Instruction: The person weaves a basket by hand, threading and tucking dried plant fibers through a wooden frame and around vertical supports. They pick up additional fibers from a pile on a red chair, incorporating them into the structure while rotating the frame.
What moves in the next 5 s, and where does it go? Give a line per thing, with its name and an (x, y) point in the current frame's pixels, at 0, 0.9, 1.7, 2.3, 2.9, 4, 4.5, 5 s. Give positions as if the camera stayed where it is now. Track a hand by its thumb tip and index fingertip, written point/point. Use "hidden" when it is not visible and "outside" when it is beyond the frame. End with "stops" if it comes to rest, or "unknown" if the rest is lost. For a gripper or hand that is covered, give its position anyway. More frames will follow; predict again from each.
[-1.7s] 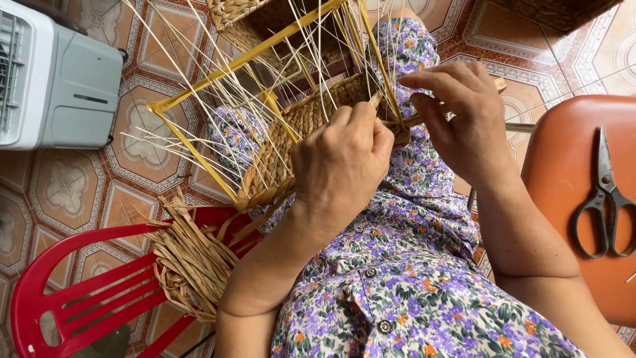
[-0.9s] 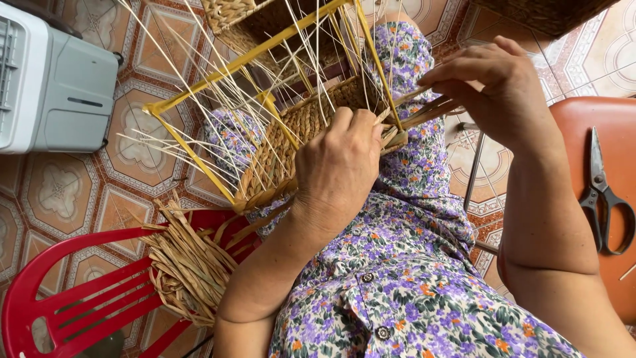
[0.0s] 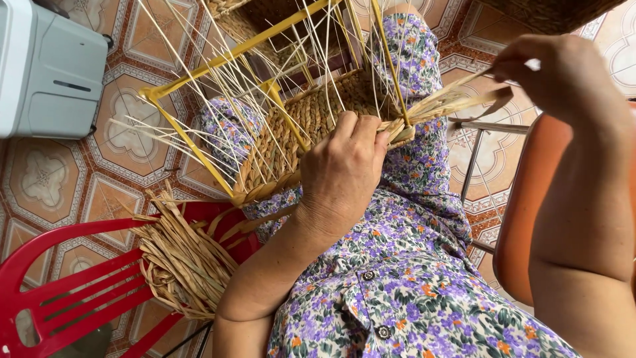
left hand: (389, 138)/(372, 134) (389, 163)/(397, 140) (396, 152)/(373, 137) (385, 119)/(384, 106) (384, 108)/(385, 112) (361, 135)/(354, 134) (373, 159)/(362, 137) (358, 151)/(361, 130)
right hand: (492, 66)/(492, 68) (444, 120)/(429, 103) (401, 123)/(398, 104) (399, 110)/(401, 104) (390, 100)/(392, 88) (382, 115)/(387, 112) (382, 111)/(390, 111) (412, 111)/(404, 102)

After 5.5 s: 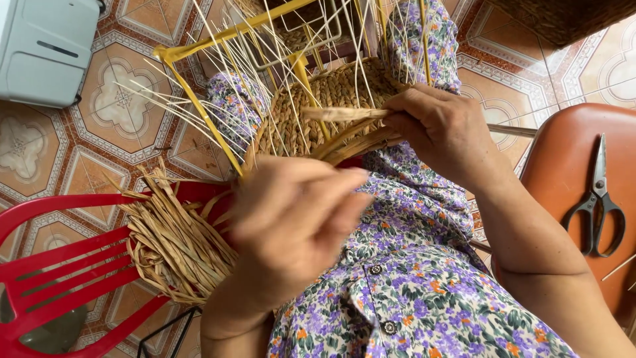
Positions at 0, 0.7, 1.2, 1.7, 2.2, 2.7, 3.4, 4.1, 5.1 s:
woven basket with yellow frame: (313, 89) (310, 91) (305, 83) (307, 84) (312, 91) (315, 91) (310, 91) (310, 64) (310, 93)
left hand: (371, 182)/(360, 161) (368, 132)/(365, 107) (371, 112)/(370, 110) (296, 138)/(346, 129) (342, 145)/(241, 110) (314, 148)/(278, 116) (277, 222)/(276, 211) (359, 93)/(364, 96) (336, 156)/(332, 154)
right hand: (385, 120)/(390, 109) (392, 116)/(393, 108) (392, 116)/(394, 107) (378, 113)/(379, 108) (382, 129)/(378, 109) (386, 112)/(398, 108) (378, 157)/(362, 126) (379, 119)/(383, 107) (389, 115)/(381, 107)

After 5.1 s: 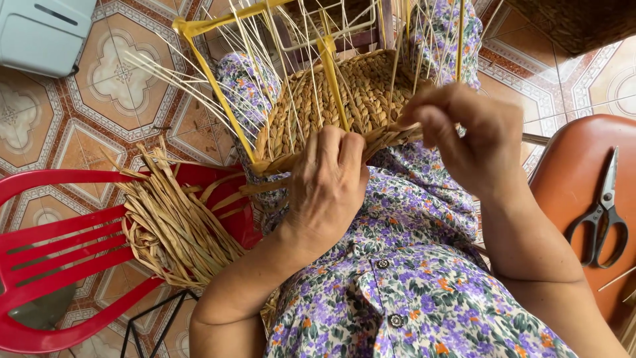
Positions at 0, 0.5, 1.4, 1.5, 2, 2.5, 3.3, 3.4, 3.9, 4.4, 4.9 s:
woven basket with yellow frame: (338, 82) (343, 82) (342, 83) (344, 80) (347, 79) (350, 70) (340, 76) (346, 76) (348, 79) (350, 82) (342, 81)
left hand: (355, 149)/(352, 146) (374, 171)/(362, 166) (321, 206)/(322, 202) (292, 219)/(296, 213) (343, 202)/(330, 175) (344, 102)/(353, 115) (336, 177)/(349, 126) (291, 186)/(244, 83) (321, 182)/(319, 173) (336, 152)/(327, 153) (261, 205)/(237, 199)
right hand: (418, 111)/(411, 102) (415, 111)/(401, 105) (401, 156)/(384, 124) (394, 156)/(375, 124) (376, 128)/(379, 116) (388, 119)/(391, 111) (377, 121)/(380, 101) (375, 113)/(379, 105) (373, 131)/(376, 127) (377, 116)/(389, 111) (387, 97)/(393, 95)

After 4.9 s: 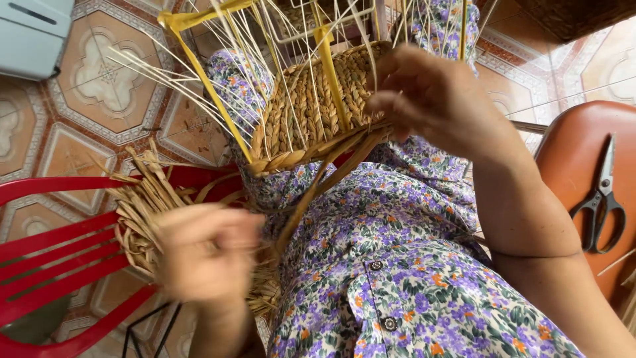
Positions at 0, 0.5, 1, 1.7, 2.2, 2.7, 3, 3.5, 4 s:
woven basket with yellow frame: (333, 75) (334, 79) (326, 70) (328, 74) (350, 74) (336, 75) (326, 78) (309, 96) (316, 95)
left hand: (252, 208)/(226, 203) (352, 186)/(348, 186) (236, 208)/(233, 188) (351, 150)/(343, 143) (348, 103)/(340, 71) (258, 169)/(268, 167) (245, 168)/(250, 156) (160, 190)/(188, 174) (177, 194)/(177, 194)
right hand: (380, 91)/(386, 88) (430, 76)/(425, 75) (368, 143)/(351, 110) (364, 110)/(377, 93) (359, 121)/(369, 121) (467, 85)/(461, 84) (435, 100)/(437, 92) (368, 147)/(365, 115) (392, 139)/(391, 113)

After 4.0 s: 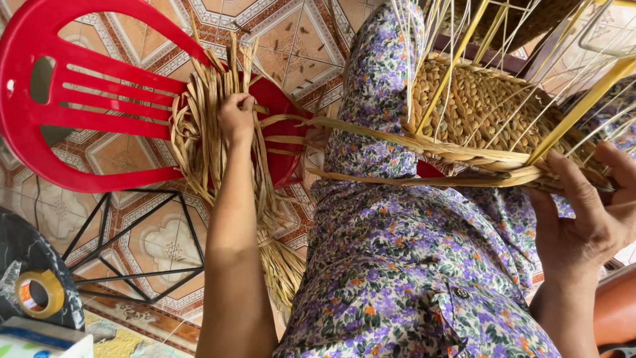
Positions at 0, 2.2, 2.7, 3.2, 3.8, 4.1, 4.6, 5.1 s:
woven basket with yellow frame: (507, 104) (572, 104) (572, 104) (572, 104) (572, 104) (572, 104) (557, 103) (563, 102)
long dried fiber strand: (238, 92) (296, 217) (283, 251) (267, 147) (395, 166) (452, 158) (394, 161) (422, 129)
right hand: (526, 190)/(555, 168) (369, 285)/(349, 189) (342, 294)/(314, 239) (495, 247)/(481, 217) (477, 250)/(487, 229) (602, 204)/(606, 194) (534, 153)/(553, 146) (535, 153)/(550, 148)

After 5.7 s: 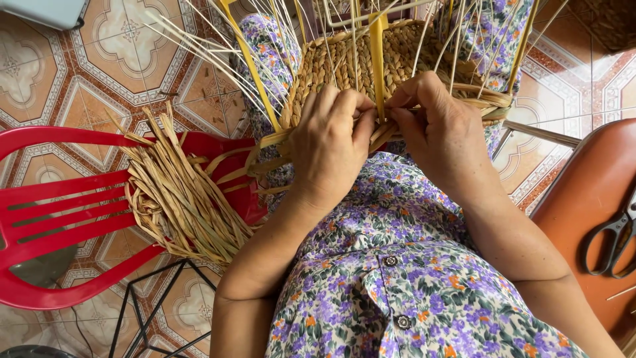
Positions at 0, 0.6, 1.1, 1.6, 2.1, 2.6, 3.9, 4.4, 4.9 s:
woven basket with yellow frame: (386, 62) (383, 61) (385, 63) (376, 63) (378, 60) (377, 65) (373, 67) (365, 66) (370, 62)
long dried fiber strand: (276, 138) (267, 146) (327, 156) hidden hidden hidden (299, 162) (254, 144) (225, 172)
left hand: (372, 111)/(360, 111) (381, 155)/(363, 126) (334, 156)/(324, 156) (346, 140)/(357, 103) (251, 125)/(290, 98) (316, 130)/(305, 118) (287, 180)/(278, 174) (332, 134)/(333, 125) (247, 168)/(258, 104)
right hand: (395, 108)/(403, 100) (399, 109)/(398, 100) (365, 150)/(358, 118) (360, 125)/(366, 113) (354, 118)/(357, 113) (356, 131)/(352, 122) (338, 158)/(329, 128) (339, 136)/(341, 122) (335, 120)/(342, 113)

